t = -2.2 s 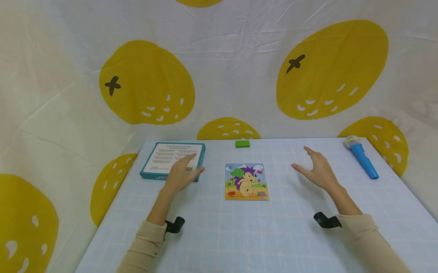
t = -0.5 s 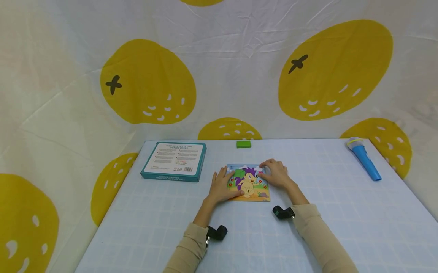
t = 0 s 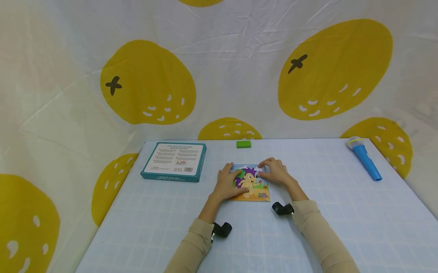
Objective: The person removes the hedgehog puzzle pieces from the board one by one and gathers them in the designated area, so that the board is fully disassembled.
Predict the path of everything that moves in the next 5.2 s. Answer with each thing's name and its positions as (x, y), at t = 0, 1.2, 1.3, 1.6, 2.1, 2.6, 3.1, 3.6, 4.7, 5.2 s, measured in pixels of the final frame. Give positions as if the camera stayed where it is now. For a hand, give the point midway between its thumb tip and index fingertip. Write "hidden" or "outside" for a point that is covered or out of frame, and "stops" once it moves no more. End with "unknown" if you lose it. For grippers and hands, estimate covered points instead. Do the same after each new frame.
puzzle piece with pink butterfly and purple spikes: (258, 171) (258, 171) (258, 171) (258, 171) (258, 172) (257, 170) (259, 170) (298, 171) (316, 171) (315, 171)
left hand: (245, 181) (253, 177) stops
right hand: (259, 172) (258, 172) (258, 172) (258, 173) (257, 174) (257, 172) (264, 167) (301, 167) (319, 166) (318, 166)

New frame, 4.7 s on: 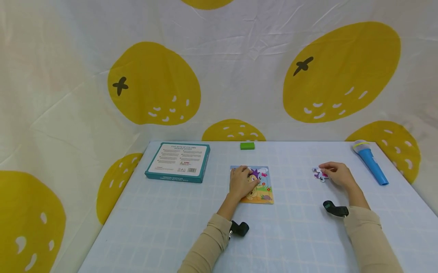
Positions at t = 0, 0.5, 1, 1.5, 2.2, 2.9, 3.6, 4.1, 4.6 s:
left hand: (256, 178) (256, 178) (256, 179) (250, 181) (247, 183) stops
right hand: (323, 169) (323, 169) (324, 168) (293, 167) (251, 172) stops

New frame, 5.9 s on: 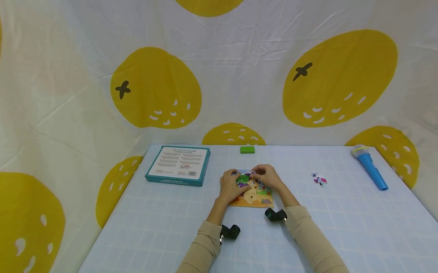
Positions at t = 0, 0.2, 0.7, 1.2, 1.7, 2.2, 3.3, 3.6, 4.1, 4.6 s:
puzzle piece with purple hedgehog hair and green tab: (248, 177) (248, 176) (253, 174) (288, 174) (300, 175) (302, 176) stops
left hand: (246, 180) (245, 181) (245, 180) (245, 181) (246, 181) (246, 181) (245, 181) (246, 181) (245, 182) (245, 190)
right hand: (251, 175) (251, 176) (256, 170) (292, 168) (303, 173) (304, 177) (307, 177) (307, 177) (301, 171) (267, 170)

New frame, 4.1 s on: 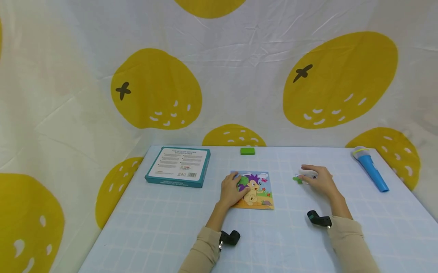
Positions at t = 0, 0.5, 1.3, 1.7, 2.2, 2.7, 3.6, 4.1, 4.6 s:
puzzle piece with blue sky and green tree: (240, 177) (240, 177) (240, 177) (240, 177) (237, 178) (237, 177) (239, 178) (256, 170) (279, 173)
left hand: (245, 183) (245, 191) (246, 197) stops
right hand: (301, 172) (267, 172) (240, 177) (239, 179) (241, 179) (240, 179) (243, 176) (259, 168) (282, 168)

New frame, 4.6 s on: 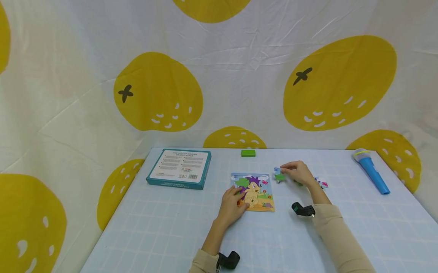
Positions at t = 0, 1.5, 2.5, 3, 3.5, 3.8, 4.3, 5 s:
puzzle piece with blue sky and green tree: (280, 175) (287, 180) stops
left hand: (247, 200) (247, 200) (247, 200) (247, 200) (247, 200) (247, 201) (253, 201) (260, 204)
right hand: (282, 170) (285, 182) (287, 183) (287, 183) (286, 180) (277, 177) (260, 187) (261, 191)

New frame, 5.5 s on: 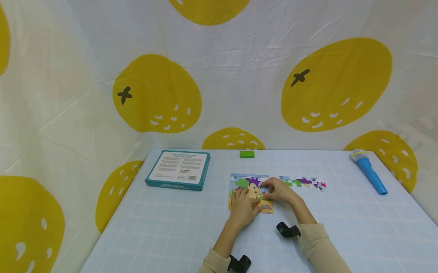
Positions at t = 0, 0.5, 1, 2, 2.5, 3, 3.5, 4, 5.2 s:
puzzle piece with hedgehog nose and red flower: (262, 193) (262, 193) (262, 193) (262, 191) (262, 191) (265, 190) (294, 194) (324, 196) (325, 199)
right hand: (262, 193) (262, 195) (262, 196) (263, 192) (265, 191) (269, 188) (298, 191) (333, 195) (331, 203)

